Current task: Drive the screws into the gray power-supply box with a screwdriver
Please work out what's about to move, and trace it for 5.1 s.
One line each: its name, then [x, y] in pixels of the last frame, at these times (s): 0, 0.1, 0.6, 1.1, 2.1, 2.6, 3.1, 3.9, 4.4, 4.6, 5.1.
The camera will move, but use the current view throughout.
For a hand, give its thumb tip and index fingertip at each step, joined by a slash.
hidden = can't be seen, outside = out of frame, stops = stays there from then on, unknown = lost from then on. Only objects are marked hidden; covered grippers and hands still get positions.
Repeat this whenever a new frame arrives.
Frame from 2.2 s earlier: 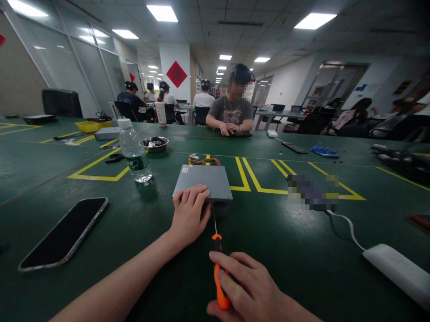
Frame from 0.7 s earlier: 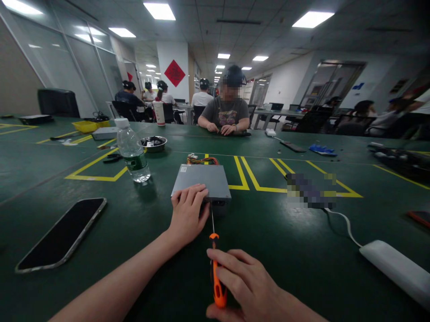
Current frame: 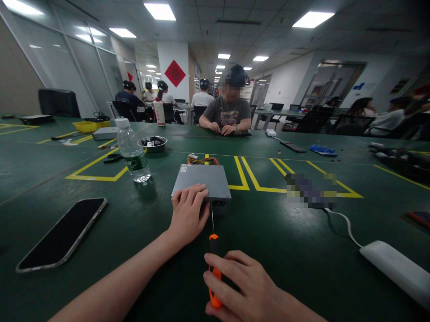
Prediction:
orange and black screwdriver: [214, 253] [217, 254] [217, 254] [217, 254] [214, 255] [216, 254] [217, 255] [238, 257] [242, 256] [241, 256] [230, 253]
left hand: [206, 203]/[209, 193] [206, 203]/[209, 194] [206, 204]/[209, 193] [206, 203]/[209, 193] [206, 204]/[209, 194] [206, 204]/[209, 193] [207, 203]/[209, 193] [203, 205]/[207, 194] [206, 215]/[208, 225] [210, 216]/[207, 222] [206, 217]/[204, 219]
right hand: [211, 305]/[206, 280] [213, 309]/[212, 280] [215, 307]/[212, 276] [214, 314]/[212, 273] [214, 304]/[206, 271] [216, 302]/[208, 272] [216, 301]/[208, 270] [239, 308]/[236, 271] [242, 304]/[239, 270] [242, 305]/[237, 271] [236, 297]/[225, 267]

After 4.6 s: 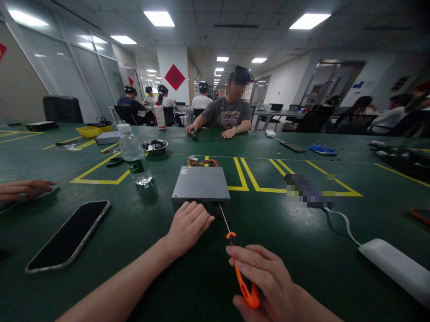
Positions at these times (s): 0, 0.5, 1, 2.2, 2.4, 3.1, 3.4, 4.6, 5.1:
orange and black screwdriver: [238, 254] [227, 250] [225, 248] [214, 251] [220, 249] stops
left hand: [209, 216]/[207, 222] [206, 217]/[204, 219] [207, 210]/[205, 197] [207, 206]/[205, 190] [206, 205]/[205, 190] stops
right hand: [239, 300]/[234, 268] [233, 293]/[223, 264] [229, 285]/[220, 260] [218, 289]/[208, 269] [216, 297]/[217, 268] [217, 298]/[217, 261] [223, 275]/[217, 264] [223, 267]/[214, 263] [218, 283]/[218, 260]

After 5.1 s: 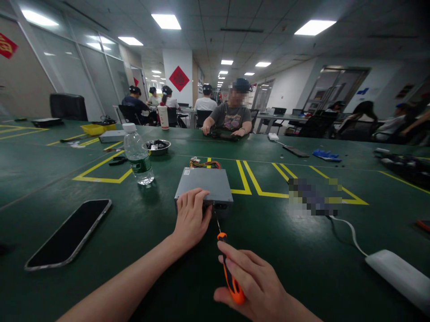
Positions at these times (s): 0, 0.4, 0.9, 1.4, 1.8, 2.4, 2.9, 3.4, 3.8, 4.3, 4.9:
orange and black screwdriver: [226, 254] [248, 260] [252, 252] [240, 253] [237, 256] [235, 256] [233, 256] [232, 256] [231, 257] [237, 255] [233, 256]
right hand: [221, 291]/[222, 266] [253, 280]/[247, 269] [255, 273]/[249, 262] [244, 304]/[233, 271] [240, 321]/[234, 271] [237, 303]/[226, 275] [232, 304]/[222, 274] [230, 305]/[222, 274] [226, 312]/[222, 274] [242, 291]/[230, 277] [233, 300]/[226, 271]

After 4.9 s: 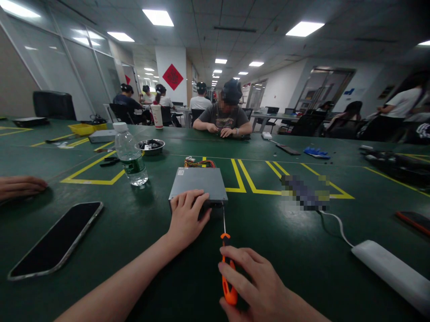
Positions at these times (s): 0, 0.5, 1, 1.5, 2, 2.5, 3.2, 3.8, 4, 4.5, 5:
right hand: [227, 296]/[220, 269] [224, 300]/[217, 272] [223, 300]/[219, 275] [224, 301]/[224, 279] [224, 306]/[223, 271] [225, 306]/[221, 270] [227, 300]/[225, 272] [224, 304]/[218, 269] [224, 300]/[222, 272] [229, 301]/[225, 268] [220, 306]/[214, 274]

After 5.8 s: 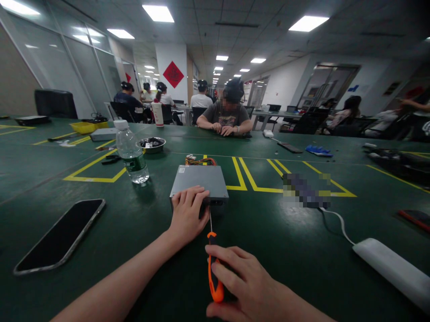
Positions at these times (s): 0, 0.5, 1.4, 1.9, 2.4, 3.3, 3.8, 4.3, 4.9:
orange and black screwdriver: [214, 251] [215, 250] [216, 250] [214, 250] [215, 252] [216, 252] [217, 252] [224, 250] [224, 250]
right hand: [213, 314]/[208, 272] [217, 306]/[209, 268] [220, 302]/[209, 267] [215, 306]/[207, 270] [213, 304]/[211, 274] [211, 310]/[214, 272] [214, 304]/[211, 268] [221, 305]/[224, 264] [225, 276]/[216, 262]

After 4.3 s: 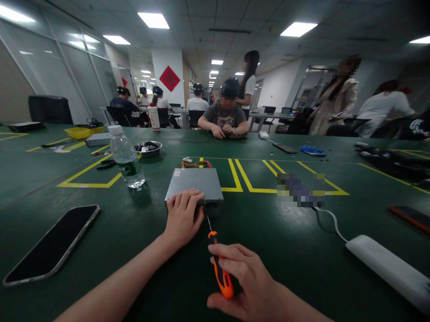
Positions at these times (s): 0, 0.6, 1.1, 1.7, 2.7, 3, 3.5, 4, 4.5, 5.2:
orange and black screwdriver: [217, 251] [217, 252] [241, 254] [239, 249] [228, 250] [224, 251] [222, 252] [221, 253] [223, 252] [227, 251]
right hand: [213, 307]/[217, 266] [218, 278]/[209, 264] [244, 277]/[232, 272] [241, 269]/[231, 263] [225, 312]/[220, 266] [221, 307]/[218, 262] [218, 305]/[212, 270] [218, 303]/[212, 274] [222, 302]/[218, 272] [221, 298]/[228, 267]

